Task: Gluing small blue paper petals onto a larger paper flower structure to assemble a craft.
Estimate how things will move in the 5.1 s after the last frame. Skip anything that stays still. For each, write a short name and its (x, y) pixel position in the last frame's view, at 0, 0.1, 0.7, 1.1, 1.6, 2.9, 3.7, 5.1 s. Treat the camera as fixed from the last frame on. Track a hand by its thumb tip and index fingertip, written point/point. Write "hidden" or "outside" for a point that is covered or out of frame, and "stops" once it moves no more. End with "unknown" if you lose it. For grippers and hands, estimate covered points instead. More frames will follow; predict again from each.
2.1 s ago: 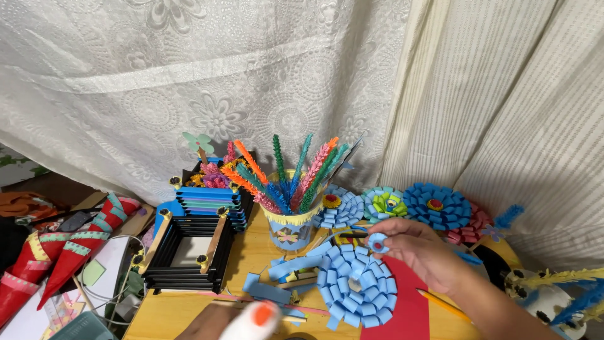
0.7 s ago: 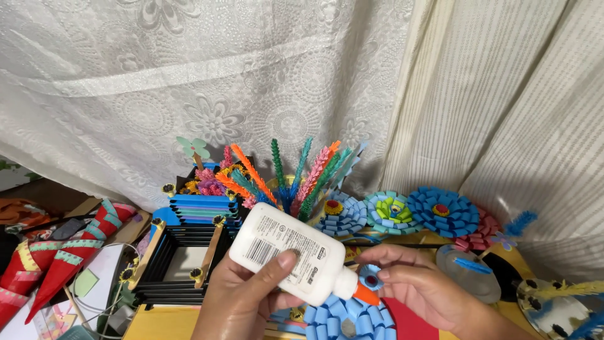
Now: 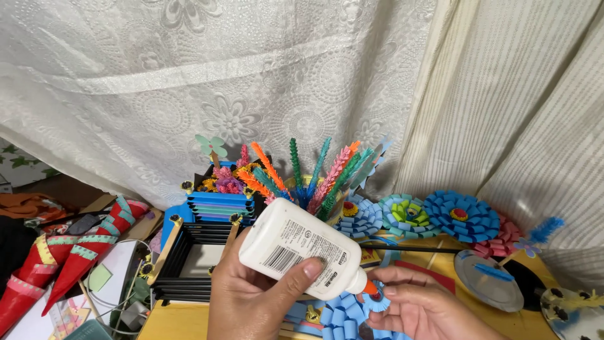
white glue bottle with orange cap: (304, 251) (305, 250) (290, 248) (284, 246) (282, 245) (281, 243) (282, 243) (286, 245)
small blue and red paper flower center: (377, 297) (376, 299) (374, 313) (372, 324) (366, 327) (368, 323) (368, 326) (369, 328)
left hand: (317, 263)/(291, 231) (321, 263)/(299, 237) (297, 252)/(286, 234) (287, 246)/(274, 224) (286, 247)/(275, 224) (286, 246)/(277, 221) (288, 247)/(281, 225) (290, 248)/(285, 229)
right hand: (381, 292)/(366, 275) (381, 292)/(366, 276) (381, 302)/(375, 267) (367, 339)/(351, 308) (379, 313)/(363, 327) (389, 306)/(372, 318) (381, 312)/(368, 313) (373, 319)/(360, 325)

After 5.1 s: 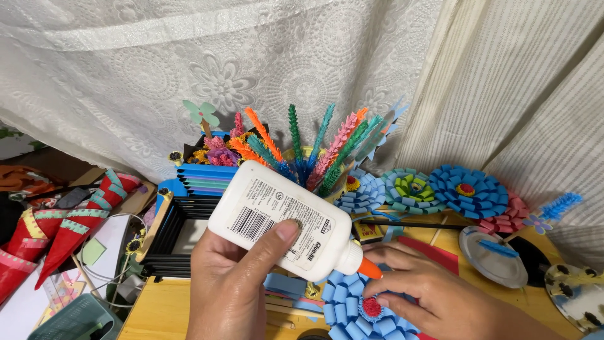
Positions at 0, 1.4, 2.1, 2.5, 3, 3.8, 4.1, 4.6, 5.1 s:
white glue bottle with orange cap: (286, 223) (281, 221) (297, 234) (301, 237) (307, 245) (307, 246) (299, 240) (280, 240) (297, 259)
small blue and red paper flower center: (372, 307) (380, 293) (372, 293) (371, 300) (372, 305) (372, 308) (372, 307) (389, 277) (399, 242)
left hand: (291, 226)/(285, 205) (289, 225)/(281, 201) (314, 244)/(286, 194) (320, 249)/(296, 200) (328, 258)/(307, 207) (327, 258)/(307, 210) (313, 248)/(295, 211) (268, 216)/(265, 189) (288, 238)/(278, 217)
right hand: (377, 298)/(362, 304) (396, 296)/(375, 254) (383, 293)/(352, 272) (381, 299)/(355, 289) (383, 308)/(360, 298) (381, 310)/(359, 299) (382, 307)/(360, 297) (404, 277)/(378, 257) (414, 246)/(393, 225)

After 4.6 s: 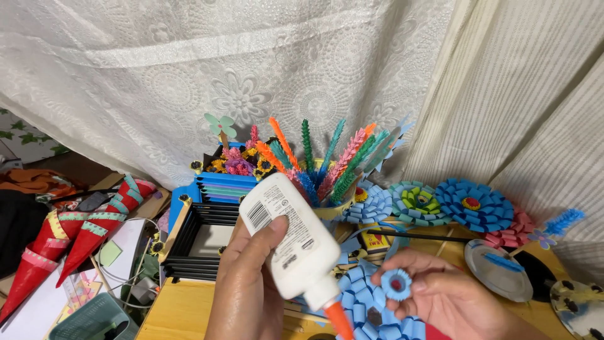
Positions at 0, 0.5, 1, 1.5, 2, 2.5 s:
white glue bottle with orange cap: (293, 243) (308, 262) (373, 270) (462, 242) (483, 249) (488, 255)
small blue and red paper flower center: (396, 284) (406, 251) (445, 213) (537, 173) (551, 161) (597, 156)
left hand: (283, 219)/(279, 195) (301, 241)/(291, 222) (365, 310)/(379, 229) (474, 288)/(464, 276) (489, 298)/(480, 287) (508, 319)/(517, 301)
right hand: (411, 284)/(386, 265) (421, 255)/(400, 234) (463, 218)/(442, 199) (556, 188)/(534, 163) (569, 176)/(549, 152) outside/(593, 144)

